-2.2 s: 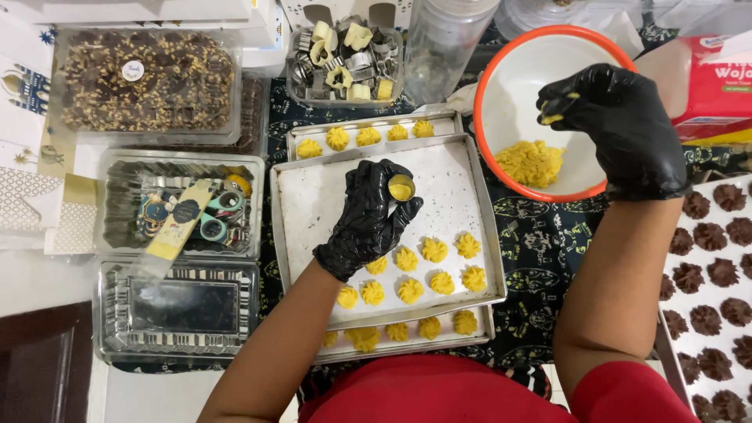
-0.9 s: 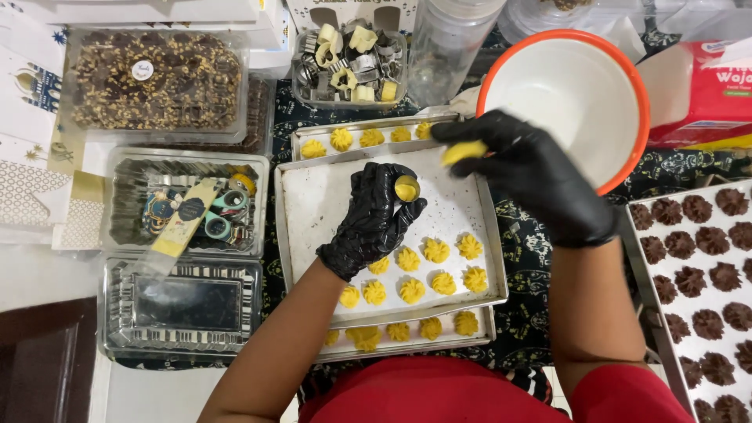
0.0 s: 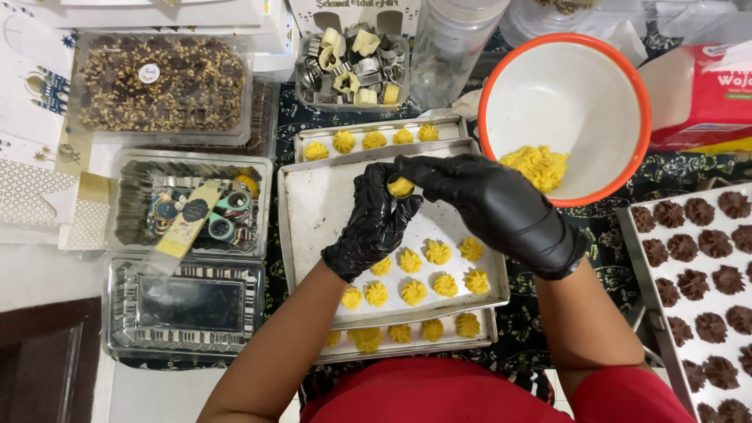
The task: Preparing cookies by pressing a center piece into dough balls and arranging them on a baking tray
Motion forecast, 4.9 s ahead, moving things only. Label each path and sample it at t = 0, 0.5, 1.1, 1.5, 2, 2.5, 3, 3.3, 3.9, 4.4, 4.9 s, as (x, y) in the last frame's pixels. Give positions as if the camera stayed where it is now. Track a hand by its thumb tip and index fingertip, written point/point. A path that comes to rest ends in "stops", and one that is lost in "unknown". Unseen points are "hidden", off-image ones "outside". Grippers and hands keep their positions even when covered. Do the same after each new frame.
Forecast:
left hand: (428, 196)/(394, 164) (425, 192)/(394, 161) (411, 203)/(405, 181) (424, 200)/(396, 170) (402, 198)/(406, 186) (415, 198)/(378, 167) (401, 196)/(393, 169) (405, 196)/(398, 169) (409, 196)/(392, 165) (416, 190)/(390, 157) (428, 200)/(397, 163)
right hand: (435, 191)/(413, 185) (426, 185)/(398, 183) (438, 186)/(399, 189) (424, 191)/(393, 179) (483, 215)/(385, 187) (433, 200)/(391, 183) (412, 196)/(384, 183) (452, 202)/(380, 177) (422, 215)/(404, 201) (417, 218)/(399, 196) (442, 189)/(403, 171)

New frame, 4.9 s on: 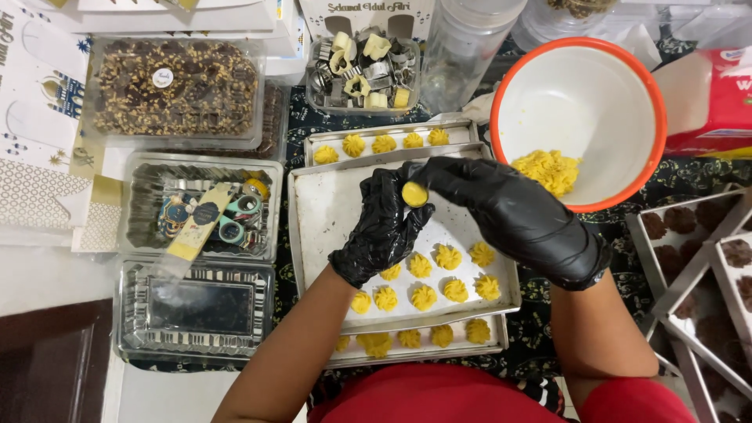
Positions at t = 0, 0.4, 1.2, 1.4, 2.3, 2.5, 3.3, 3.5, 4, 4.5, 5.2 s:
metal piping nozzle: (412, 197) (413, 198) (393, 180) (379, 184) (353, 259) (331, 255) (393, 242) (392, 242) (363, 258) (361, 265) (363, 268)
piece of yellow dough: (414, 194) (414, 195) (394, 181) (380, 186) (352, 261) (329, 258) (393, 246) (393, 245) (363, 259) (361, 267) (362, 272)
left hand: (437, 204)/(406, 167) (430, 207)/(406, 174) (388, 183)/(393, 167) (389, 199)/(370, 164) (357, 267)/(351, 241) (366, 252)/(351, 232) (412, 235)/(412, 225) (416, 241)/(402, 216) (373, 267)/(365, 235) (368, 276)/(366, 243) (382, 271)/(363, 240)
right hand: (454, 193)/(415, 175) (450, 196)/(408, 187) (454, 204)/(430, 172) (426, 195)/(416, 170) (345, 255)/(333, 241) (337, 227)/(332, 202) (379, 197)/(355, 175) (366, 210)/(354, 185) (363, 273)/(356, 252) (354, 262)/(350, 254) (358, 264)/(350, 250)

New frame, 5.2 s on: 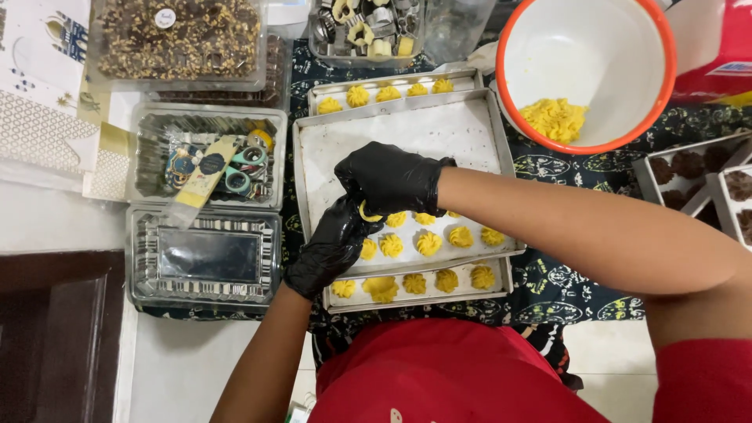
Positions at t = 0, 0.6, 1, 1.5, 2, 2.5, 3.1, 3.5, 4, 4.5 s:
metal piping nozzle: (369, 214) (368, 215) (368, 218) (365, 219) (363, 219) (363, 205) (361, 209) (362, 209) (386, 183) (428, 145)
left hand: (388, 217)/(369, 189) (387, 228)/(373, 198) (379, 223)/(372, 199) (377, 230)/(374, 204) (379, 224)/(367, 196) (337, 206)/(338, 184) (359, 219)/(344, 194) (362, 219)/(346, 196) (357, 194)/(358, 176) (430, 160)/(428, 135)
right hand: (365, 209)/(357, 195) (359, 194)/(356, 191) (349, 192)/(353, 191) (345, 196)/(350, 190) (350, 198)/(356, 194) (354, 200)/(359, 191) (361, 201)/(358, 197) (366, 201)/(359, 199) (378, 191)/(364, 162) (434, 147)/(424, 107)

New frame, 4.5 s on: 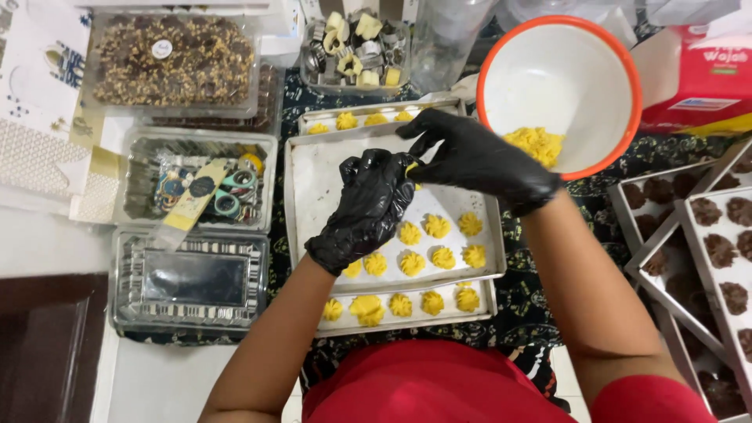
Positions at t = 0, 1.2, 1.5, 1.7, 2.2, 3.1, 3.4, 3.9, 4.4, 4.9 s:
metal piping nozzle: (411, 170) (422, 166) (423, 171) (422, 169) (417, 163) (413, 162) (415, 167) (408, 160) (403, 158) (404, 154)
piece of yellow dough: hidden (519, 135) (535, 103) (523, 93) (455, 120) (436, 135) (422, 150) (410, 156) (402, 156) (404, 152)
left hand: (414, 185)/(412, 161) (438, 179)/(434, 147) (436, 186)/(438, 150) (438, 186)/(436, 152) (433, 176)/(428, 148) (428, 172)/(409, 142) (429, 177)/(406, 147) (437, 172)/(413, 137) (422, 166)/(401, 138) (422, 167)/(406, 134)
right hand: (416, 174)/(406, 135) (510, 139)/(515, 127) (516, 110)/(529, 102) (507, 106)/(511, 81) (441, 130)/(437, 114) (407, 152)/(410, 131) (405, 165)/(409, 146) (436, 157)/(428, 157) (442, 169)/(422, 170) (439, 157)/(408, 159)

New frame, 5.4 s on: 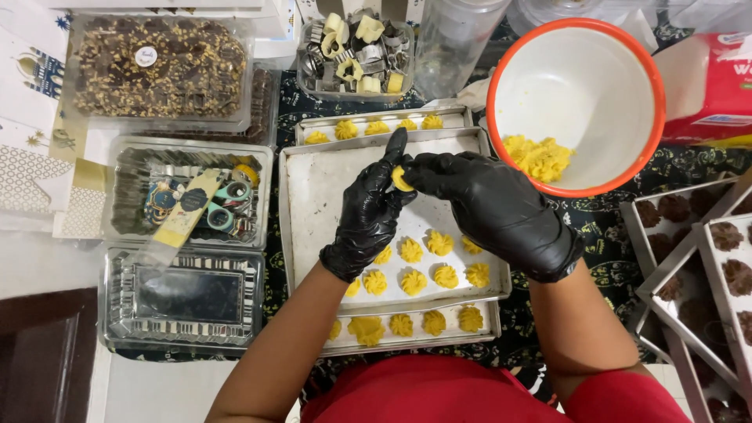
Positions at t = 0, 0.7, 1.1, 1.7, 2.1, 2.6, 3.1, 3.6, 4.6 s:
metal piping nozzle: (402, 180) (409, 182) (408, 175) (410, 180) (418, 184) (402, 183) (407, 182) (410, 182) (416, 183)
piece of yellow dough: (401, 179) (407, 180) (408, 174) (410, 178) (419, 182) (402, 184) (407, 182) (410, 182) (417, 182)
left hand: (422, 183)/(404, 147) (434, 188)/(413, 152) (423, 186)/(405, 150) (436, 185)/(419, 157) (435, 193)/(412, 147) (426, 189)/(378, 129) (433, 188)/(391, 138) (426, 179)/(383, 130) (440, 192)/(398, 137)
right hand: (447, 189)/(410, 185) (454, 181)/(424, 189) (454, 183)/(430, 174) (441, 186)/(422, 173) (443, 167)/(406, 159) (446, 175)/(407, 185) (453, 175)/(403, 169) (443, 173)/(410, 184) (459, 166)/(420, 152)

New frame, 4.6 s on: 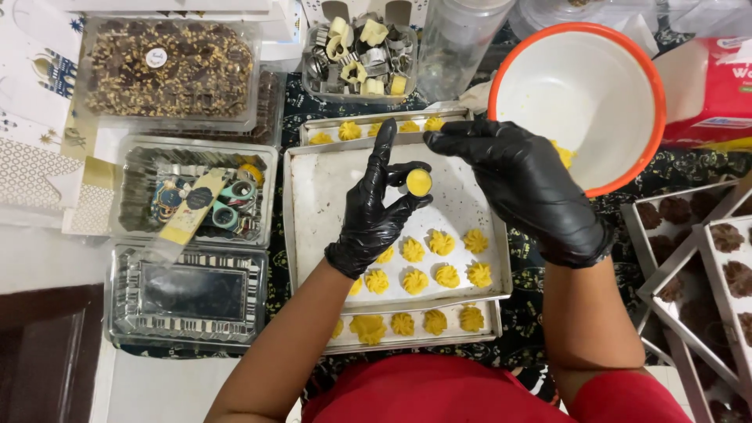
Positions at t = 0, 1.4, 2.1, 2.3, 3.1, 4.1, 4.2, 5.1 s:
metal piping nozzle: (417, 183) (420, 192) (425, 194) (424, 191) (422, 190) (417, 184) (418, 185) (458, 193)
piece of yellow dough: (418, 182) (420, 190) (426, 193) (425, 190) (423, 189) (418, 183) (419, 183) (459, 192)
left hand: (440, 192)/(400, 138) (429, 191)/(419, 167) (432, 197)/(423, 170) (435, 195)/(417, 162) (435, 196)/(416, 167) (424, 194)/(424, 170) (424, 193)/(425, 170) (453, 204)/(466, 179)
right hand: (459, 166)/(421, 152) (449, 182)/(419, 177) (466, 159)/(447, 143) (466, 162)/(449, 141) (455, 177)/(438, 155) (483, 165)/(467, 140) (489, 163)/(472, 138) (481, 174)/(465, 155)

